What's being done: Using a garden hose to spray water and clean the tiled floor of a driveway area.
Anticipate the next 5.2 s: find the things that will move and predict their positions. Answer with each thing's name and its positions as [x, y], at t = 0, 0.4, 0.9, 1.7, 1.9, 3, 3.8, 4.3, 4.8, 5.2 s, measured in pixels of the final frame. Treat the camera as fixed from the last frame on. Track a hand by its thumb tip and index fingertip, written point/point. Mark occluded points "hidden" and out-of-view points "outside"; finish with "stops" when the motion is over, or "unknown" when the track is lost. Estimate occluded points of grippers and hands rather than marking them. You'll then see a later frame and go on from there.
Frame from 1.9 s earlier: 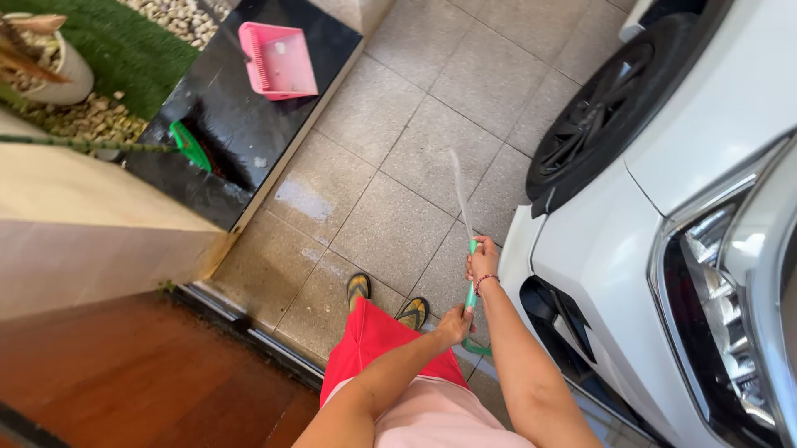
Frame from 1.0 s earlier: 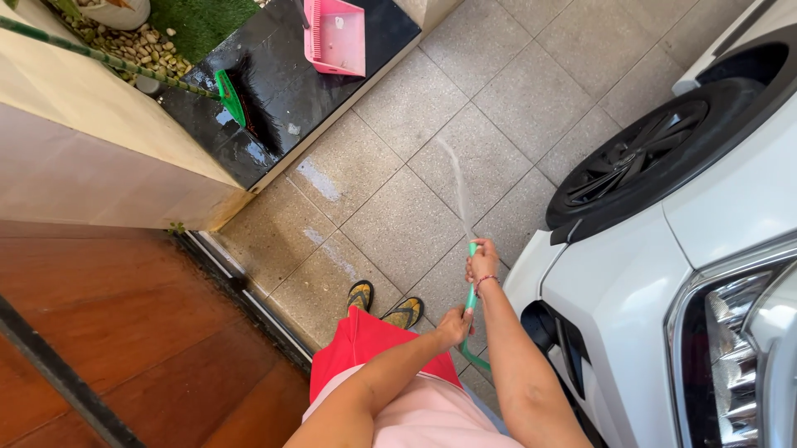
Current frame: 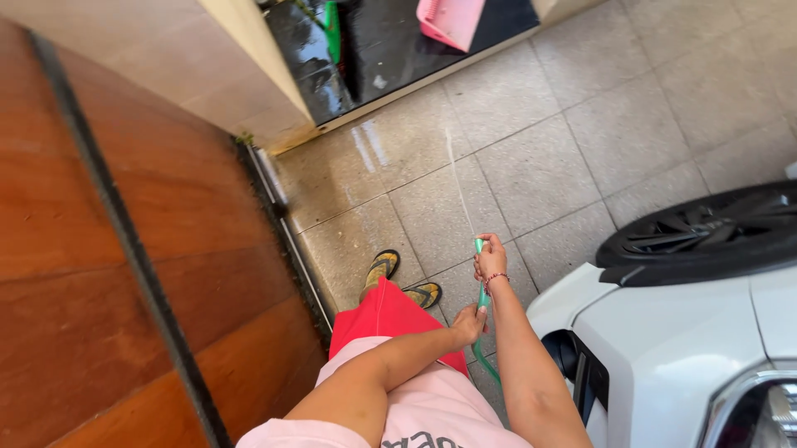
green garden hose: [482, 296] [498, 279] [489, 274] [499, 278] [495, 281] [512, 327] [533, 384] [521, 416] [563, 442] outside
left hand: [484, 308]/[485, 321] [501, 288]/[504, 301] [492, 282]/[498, 294] [500, 286]/[502, 299] [499, 289]/[502, 300] [509, 332]/[498, 343] [527, 386]/[513, 395] [505, 377]/[486, 375] outside/[512, 443] outside
right hand: [486, 247]/[478, 239] [497, 225]/[488, 218] [474, 221]/[462, 218] [504, 228]/[496, 219] [483, 237]/[473, 229] [550, 293]/[547, 283] [587, 375]/[591, 365] [530, 367]/[533, 361] outside outside

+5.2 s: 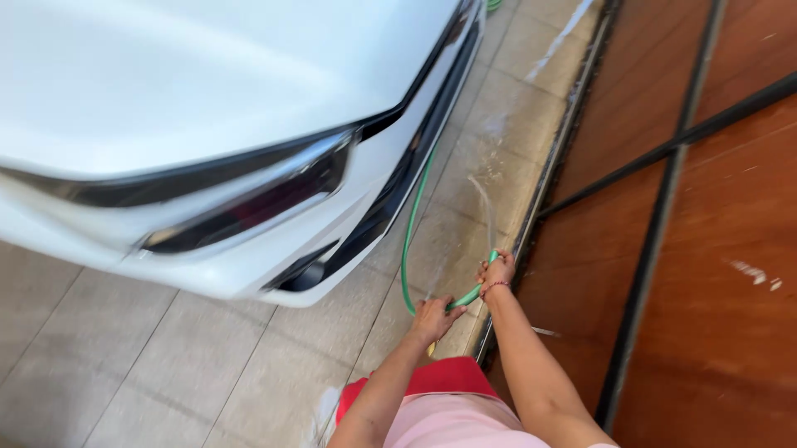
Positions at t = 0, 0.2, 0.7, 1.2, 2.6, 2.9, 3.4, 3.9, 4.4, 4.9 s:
green garden hose: [406, 274] [439, 245] [560, 184] [599, 105] [450, 53] [435, 87] [427, 62] [431, 65] [437, 31] [454, 21]
left hand: [462, 307]/[452, 308] [506, 274]/[495, 272] [537, 203]/[530, 199] [583, 109]/[574, 112] [489, 71]/[479, 67] [444, 103]/[437, 107] [425, 108]/[410, 109] [422, 71]/[422, 80] [472, 17]/[473, 28] outside
right hand: [500, 260]/[497, 250] [548, 221]/[545, 214] [661, 122]/[664, 113] [702, 68]/[708, 57] [567, 58]/[565, 63] [554, 59]/[550, 56] [489, 38]/[490, 32] [482, 49]/[481, 43] [487, 27]/[484, 21] [486, 58]/[479, 62]

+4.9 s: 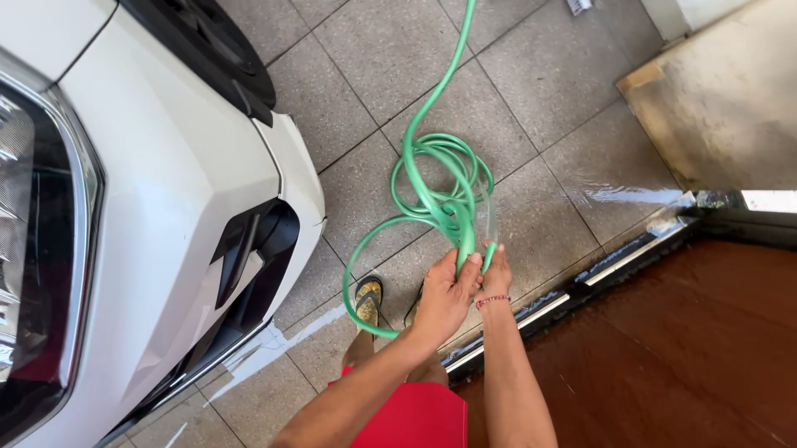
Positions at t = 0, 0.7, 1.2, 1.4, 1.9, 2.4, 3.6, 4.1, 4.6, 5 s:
green garden hose: [446, 212] [455, 263] [492, 270] [487, 287] [511, 280] [498, 257] [579, 275] [603, 270] [562, 262] [578, 263]
left hand: [479, 253]/[480, 278] [470, 318]/[474, 344] [541, 316]/[549, 285] [588, 344]/[542, 320] [526, 347]/[520, 347] [517, 335]/[521, 323] [554, 350]/[543, 354] [604, 287]/[603, 284] [535, 369]/[550, 355] [588, 308]/[578, 326]
right hand: [499, 248]/[488, 244] [474, 282]/[487, 274] [518, 326]/[536, 319] [526, 350]/[551, 343] [532, 386]/[557, 387] [540, 374]/[571, 356] [565, 356]/[565, 352] [588, 402]/[574, 415] [560, 358]/[563, 353] [561, 383]/[574, 362]

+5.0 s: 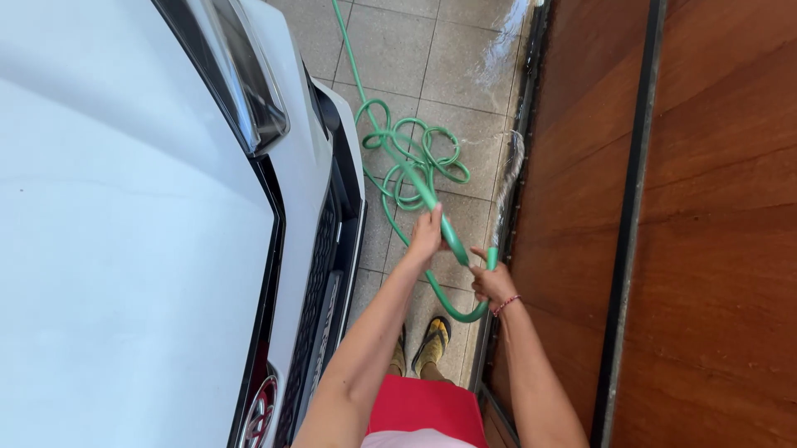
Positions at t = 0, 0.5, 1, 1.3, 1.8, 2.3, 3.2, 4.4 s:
green garden hose: [418, 184] [443, 187] [441, 192] [433, 208] [434, 188] [427, 220] [418, 245] [301, 380]
left hand: [442, 205]/[451, 222] [464, 225]/[464, 219] [477, 291]/[471, 297] [489, 251]/[491, 269] [468, 198]/[489, 212] [444, 315]/[459, 308] [438, 272]/[446, 288] outside
right hand: [469, 265]/[470, 248] [468, 274]/[470, 276] [490, 268]/[487, 260] [477, 307]/[479, 285] [453, 293]/[455, 306] [458, 284]/[459, 297] [432, 343]/[436, 343] outside

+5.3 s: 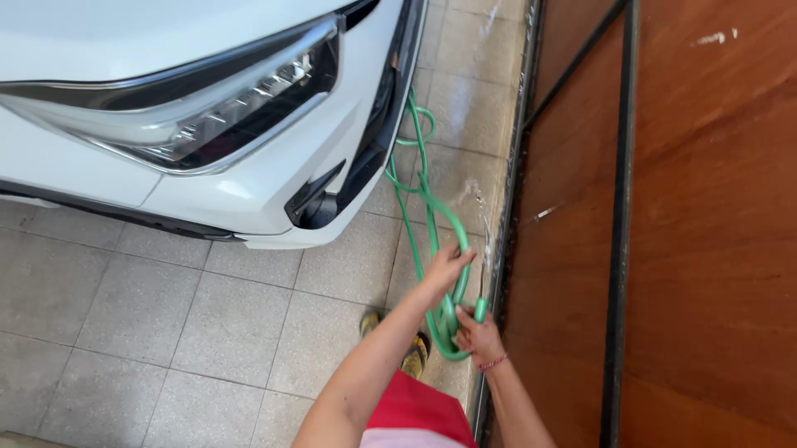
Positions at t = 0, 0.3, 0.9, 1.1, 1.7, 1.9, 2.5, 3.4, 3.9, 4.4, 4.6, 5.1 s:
green garden hose: [436, 218] [426, 222] [350, 246] [304, 263] [180, 344] [155, 360] outside outside outside outside outside outside
left hand: [473, 248]/[470, 247] [453, 284]/[441, 262] [403, 337]/[414, 330] [362, 402]/[367, 407] outside outside outside outside outside outside outside outside
right hand: [456, 308]/[458, 311] [449, 323]/[455, 334] [421, 304]/[409, 322] [365, 316]/[359, 351] [35, 446]/outside outside outside outside outside outside outside outside

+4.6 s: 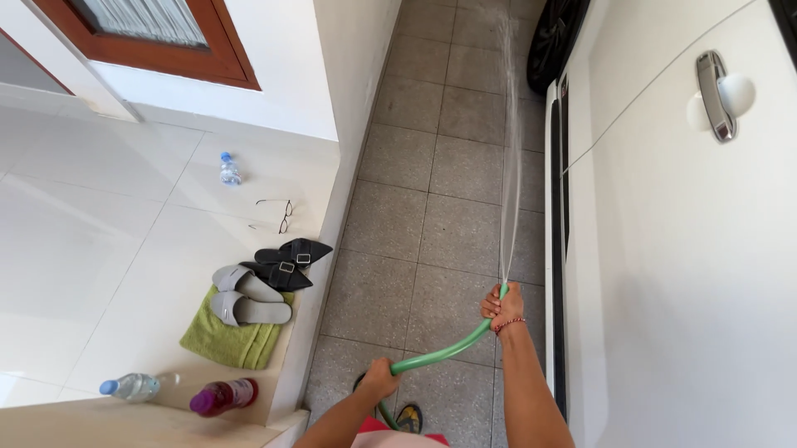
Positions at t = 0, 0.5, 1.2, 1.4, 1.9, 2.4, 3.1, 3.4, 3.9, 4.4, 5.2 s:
green garden hose: [448, 352] [440, 300] [419, 268] [418, 268] [421, 265] [419, 262] [420, 263] [419, 262] [418, 263] [420, 264] [429, 270]
left hand: [402, 372]/[393, 368] [402, 336]/[391, 337] [388, 308]/[376, 311] [389, 309]/[377, 313] [391, 307]/[380, 310] [391, 305]/[380, 309] [393, 307]/[380, 310] [393, 306]/[381, 308] [393, 307]/[381, 309] stops
right hand: [501, 285]/[497, 294] [480, 230]/[475, 238] [453, 195]/[446, 204] [452, 194]/[445, 202] [455, 190]/[447, 199] [450, 186]/[443, 195] [448, 187]/[443, 195] [448, 184]/[442, 193] [450, 185]/[443, 195] [452, 187]/[445, 195] [468, 197]/[461, 207]

